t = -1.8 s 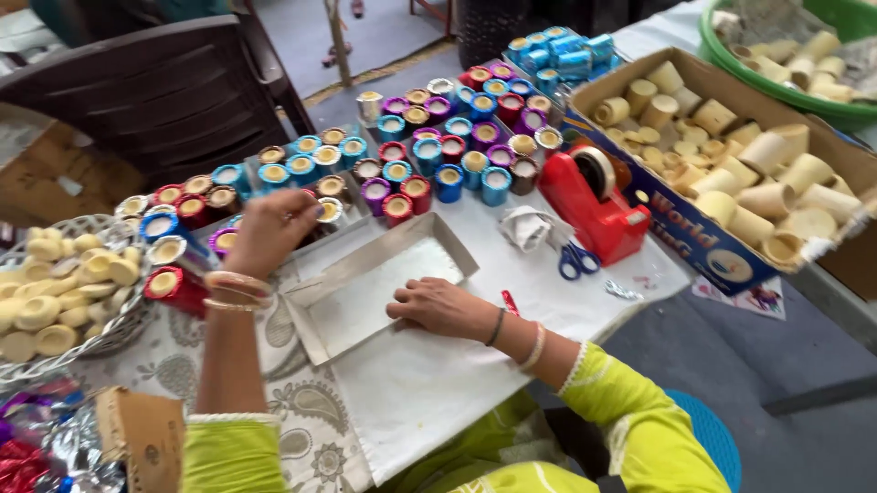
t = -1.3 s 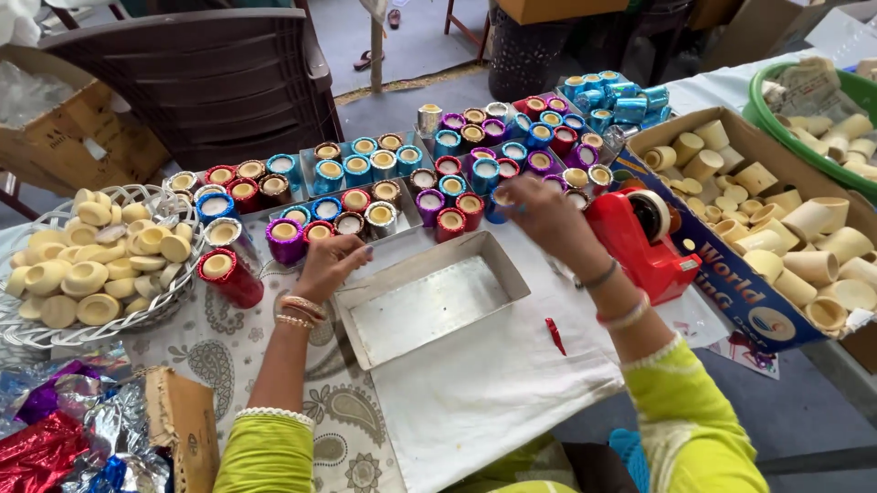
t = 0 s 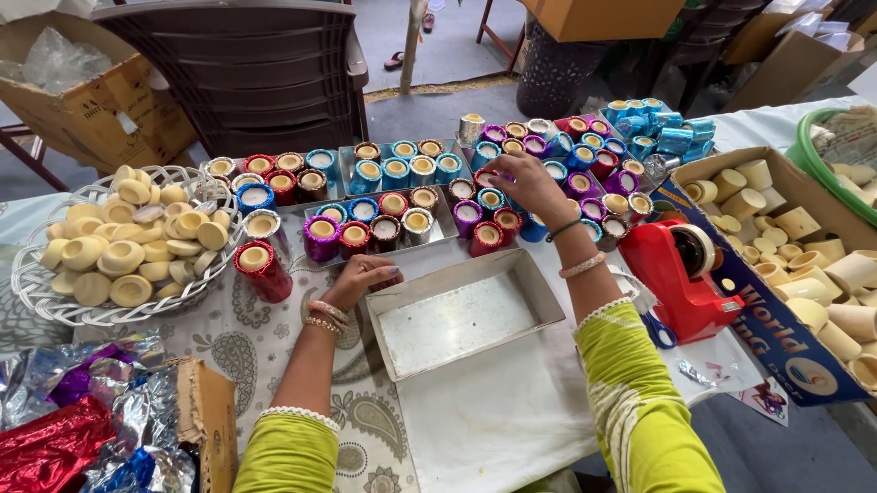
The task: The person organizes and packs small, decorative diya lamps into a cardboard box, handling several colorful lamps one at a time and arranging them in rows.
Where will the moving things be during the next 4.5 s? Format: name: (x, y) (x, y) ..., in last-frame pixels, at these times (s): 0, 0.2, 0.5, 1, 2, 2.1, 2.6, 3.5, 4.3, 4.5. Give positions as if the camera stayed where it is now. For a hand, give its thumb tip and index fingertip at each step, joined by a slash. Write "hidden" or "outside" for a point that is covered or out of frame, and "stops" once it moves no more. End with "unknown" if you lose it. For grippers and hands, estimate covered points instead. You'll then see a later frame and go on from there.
light blue foil lamp, white top: (590, 238) (590, 238) (590, 238) (590, 238) (590, 238) (590, 238) (586, 232) (520, 272) stops
right hand: (486, 180)/(486, 170) (467, 189)/(465, 175) (497, 179)/(497, 163) (623, 192)/(624, 181) (606, 208)/(603, 188) (607, 207)/(604, 187) (576, 239)/(590, 212) (513, 285)/(519, 245) (566, 224)/(591, 205) (601, 227)/(630, 204)

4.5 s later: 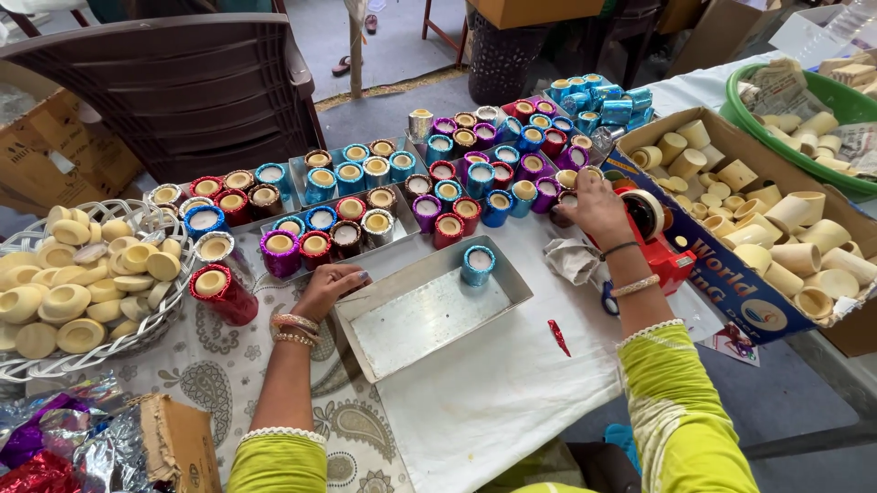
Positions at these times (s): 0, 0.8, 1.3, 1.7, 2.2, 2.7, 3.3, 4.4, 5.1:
brown foil lamp, white top: (565, 207) (456, 266) stops
light blue foil lamp, white top: (480, 179) (480, 179) (480, 179) (480, 179) (480, 179) (479, 171) (421, 286) stops
right hand: (557, 207)/(580, 182) (458, 279)/(457, 238) (450, 288)/(446, 256) (493, 209)/(499, 181) (485, 183)/(487, 150) (473, 183)/(474, 146) (425, 303)/(396, 260) (578, 186)/(566, 160) (546, 209)/(541, 172)

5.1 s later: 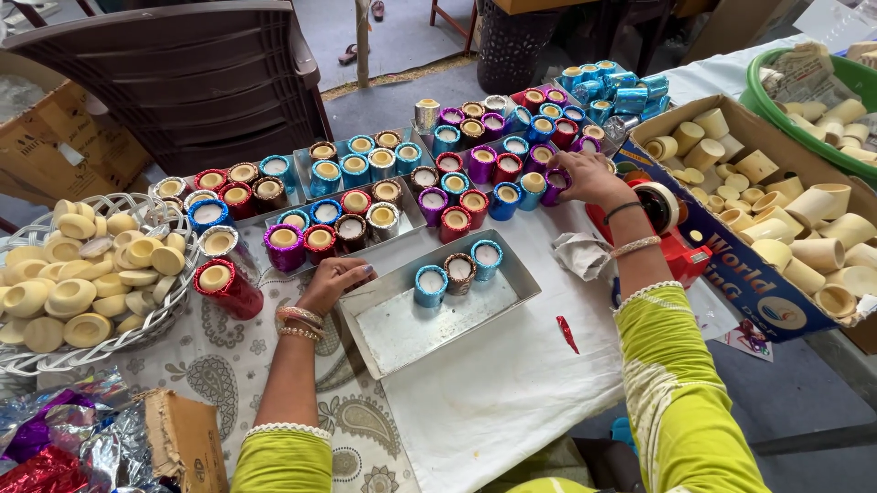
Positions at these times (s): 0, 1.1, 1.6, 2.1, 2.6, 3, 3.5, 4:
purple foil lamp, white top: (555, 185) (397, 298) stops
right hand: (554, 205)/(549, 167) (398, 319)/(381, 281) (407, 315)/(390, 280) (487, 183)/(492, 162) (531, 201)/(529, 165) (526, 199)/(526, 172) (531, 197)/(520, 164) (487, 171)/(480, 163)

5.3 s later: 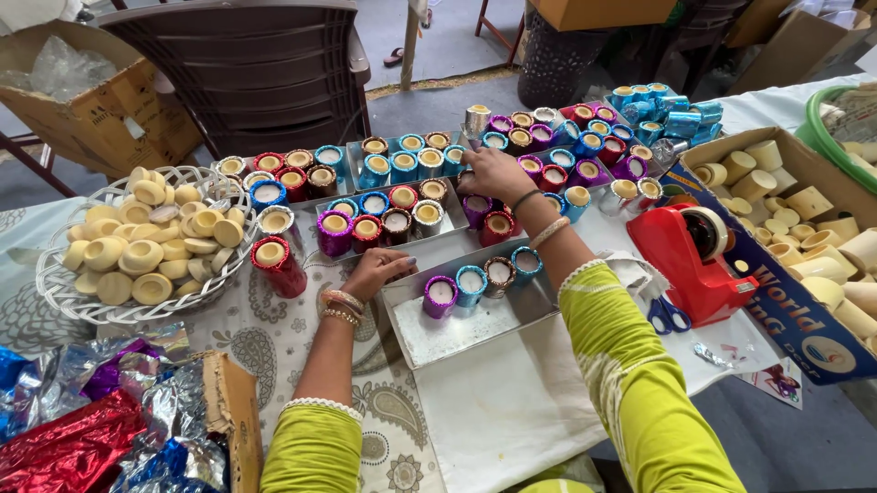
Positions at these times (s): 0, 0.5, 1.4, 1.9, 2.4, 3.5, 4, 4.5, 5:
brown foil lamp, white top: hidden (460, 165) (407, 307) stops
silver foil lamp: (477, 119) (477, 119) (477, 119) (477, 119) (477, 119) (477, 119) (474, 111) (504, 141) (554, 281)
left hand: (411, 260)/(414, 270) (411, 258)/(414, 271) (392, 238)/(410, 270) (392, 236)/(412, 268) (396, 232)/(415, 268) (396, 244)/(411, 274) stops
right hand: (461, 184)/(464, 161) (450, 181)/(464, 141) (407, 323)/(389, 289) (504, 188)/(511, 161) (641, 189)/(640, 158) (491, 117)/(493, 98) (468, 122)/(471, 88) (502, 159)/(495, 122) (549, 296)/(548, 262)

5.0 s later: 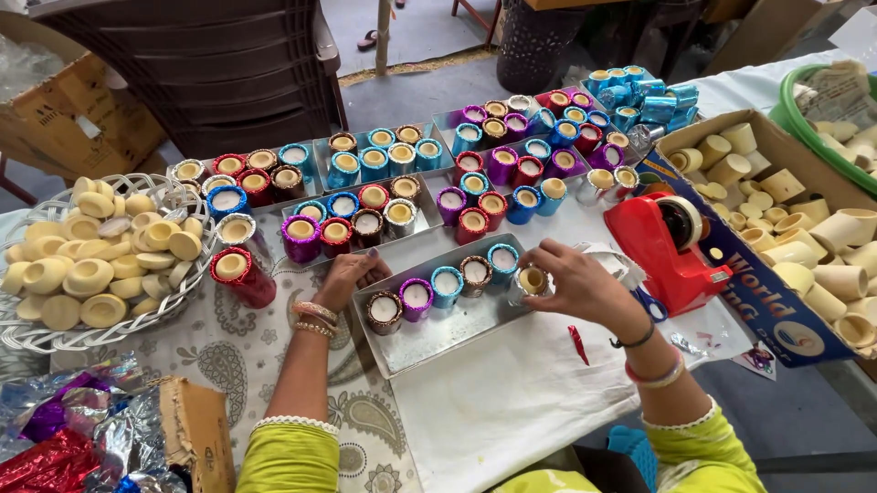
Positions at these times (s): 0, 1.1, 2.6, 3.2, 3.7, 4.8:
purple foil lamp, tan top: (302, 237) (302, 237) (483, 300) (488, 301) stops
right hand: (525, 301)/(523, 265) (445, 259)/(444, 230) (487, 318)/(471, 282) (489, 322)/(476, 282) (488, 305)/(488, 265) (470, 235)/(478, 205)

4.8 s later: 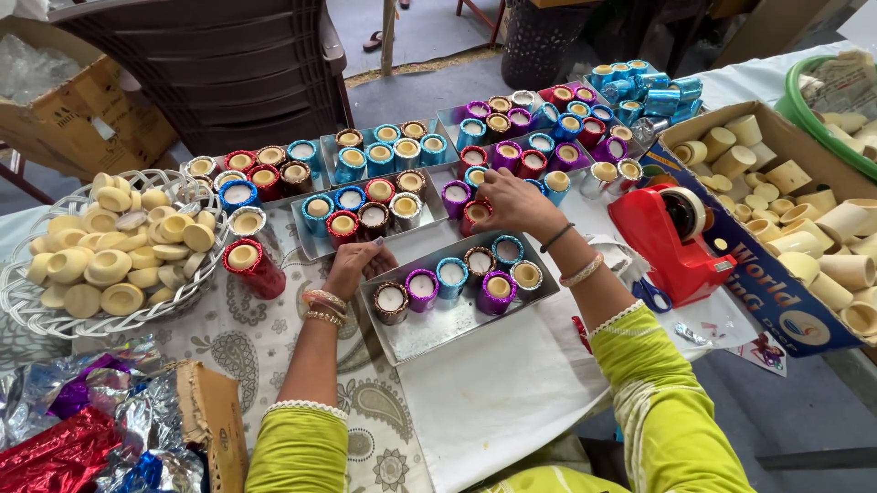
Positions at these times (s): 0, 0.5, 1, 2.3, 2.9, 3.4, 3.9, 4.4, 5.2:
red foil lamp, tan top: (477, 216) (468, 237) (468, 306) (469, 308) (469, 308) (469, 308) (469, 308) (469, 308) hidden
dark blue foil lamp, tan top: (534, 189) (534, 189) (534, 189) (530, 195) (456, 282) (437, 319) stops
red foil lamp, tan top: (494, 204) (494, 204) (494, 204) (494, 204) (494, 204) (494, 204) (494, 204) (492, 204) (410, 301)
right hand: (476, 230)/(484, 200) (477, 250)/(482, 213) (472, 323)/(470, 286) (534, 213)/(525, 179) (469, 302)/(457, 257) (443, 341)/(438, 299) (439, 308)/(437, 265) (482, 206)/(488, 170) (417, 321)/(399, 269)

